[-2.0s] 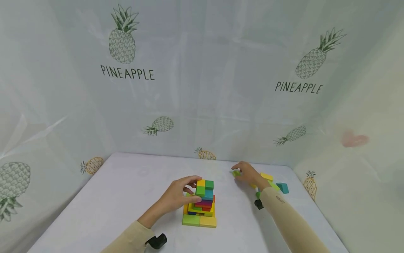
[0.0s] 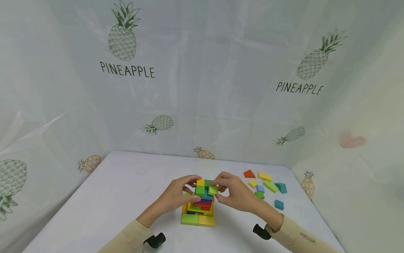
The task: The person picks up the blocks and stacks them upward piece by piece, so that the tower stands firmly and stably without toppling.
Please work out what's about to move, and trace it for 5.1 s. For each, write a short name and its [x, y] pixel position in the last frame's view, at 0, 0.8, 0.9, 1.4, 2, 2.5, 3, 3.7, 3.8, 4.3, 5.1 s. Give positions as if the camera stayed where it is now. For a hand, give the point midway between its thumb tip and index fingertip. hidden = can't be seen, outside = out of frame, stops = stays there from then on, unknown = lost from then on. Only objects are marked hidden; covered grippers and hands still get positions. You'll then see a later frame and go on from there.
yellow square block: [252, 183] [252, 183] [252, 183] [252, 183] [252, 183] [252, 183] [252, 183] [233, 177] [227, 177] [207, 179] [202, 180]
right hand: [213, 194] [210, 193] [210, 193] [210, 193] [247, 187] [255, 185] [255, 187] [235, 179] [229, 179] [207, 183] [204, 184]

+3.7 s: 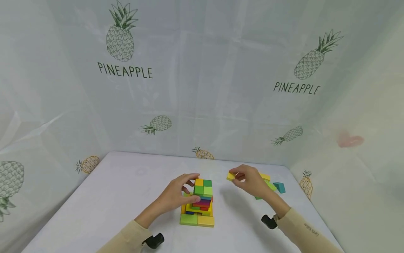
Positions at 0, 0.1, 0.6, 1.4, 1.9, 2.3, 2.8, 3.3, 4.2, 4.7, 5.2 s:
yellow square block: [231, 176] [225, 176] [205, 179] [200, 180] stops
green square block: [257, 194] [257, 194] [257, 194] [257, 194] [257, 194] [257, 194] [257, 194] [258, 195] [243, 192] [218, 183] [210, 181]
right hand: [233, 179] [227, 179] [206, 183] [202, 183] [202, 184] [221, 180] [256, 192] [258, 198] [244, 196] [219, 187] [210, 185]

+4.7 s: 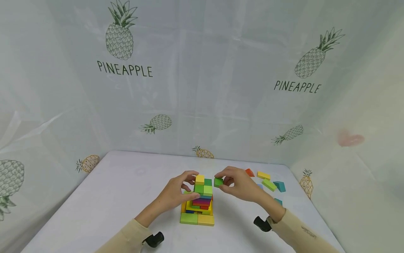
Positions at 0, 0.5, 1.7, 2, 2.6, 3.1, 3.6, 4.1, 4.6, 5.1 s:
green square block: [218, 182] [210, 180] stops
light blue square block: [260, 186] [260, 186] [260, 186] [260, 186] [260, 186] [258, 187] [252, 187] [231, 183] [210, 186] [206, 188]
right hand: [219, 186] [210, 184] [231, 179] [252, 181] [261, 190] [261, 192] [254, 191] [231, 187] [210, 191] [207, 194]

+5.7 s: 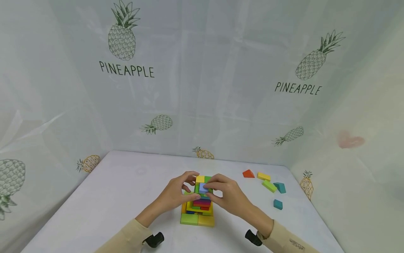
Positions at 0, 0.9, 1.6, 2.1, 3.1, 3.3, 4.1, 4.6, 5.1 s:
teal square block: [278, 204] [278, 204] [278, 203] [278, 203] [261, 198] [244, 193] [212, 189] [210, 188] [209, 188]
right hand: [206, 195] [203, 195] [260, 198] [282, 207] [264, 203] [249, 200] [214, 195] [212, 195] [211, 195]

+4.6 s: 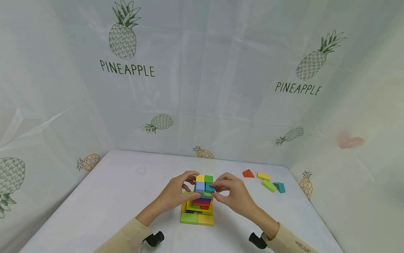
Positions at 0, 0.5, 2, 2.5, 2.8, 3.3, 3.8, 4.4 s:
light green rectangular block: [269, 186] [269, 186] [269, 186] [268, 186] [266, 186] [251, 182] [222, 175] [206, 176]
right hand: [212, 194] [211, 194] [270, 187] [270, 189] [270, 191] [254, 186] [223, 179] [207, 179]

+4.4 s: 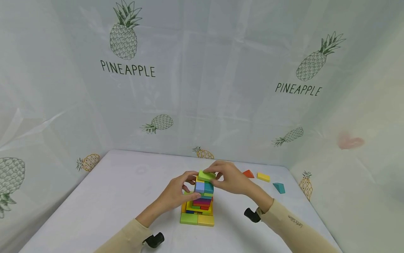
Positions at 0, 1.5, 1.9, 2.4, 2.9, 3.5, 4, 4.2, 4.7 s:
yellow rectangular block: [264, 176] [264, 176] [264, 176] [264, 176] [265, 176] [262, 177] [261, 181] [260, 182] [257, 186]
right hand: [207, 180] [208, 181] [224, 177] [259, 176] [264, 179] [264, 180] [265, 183] [264, 185] [260, 189]

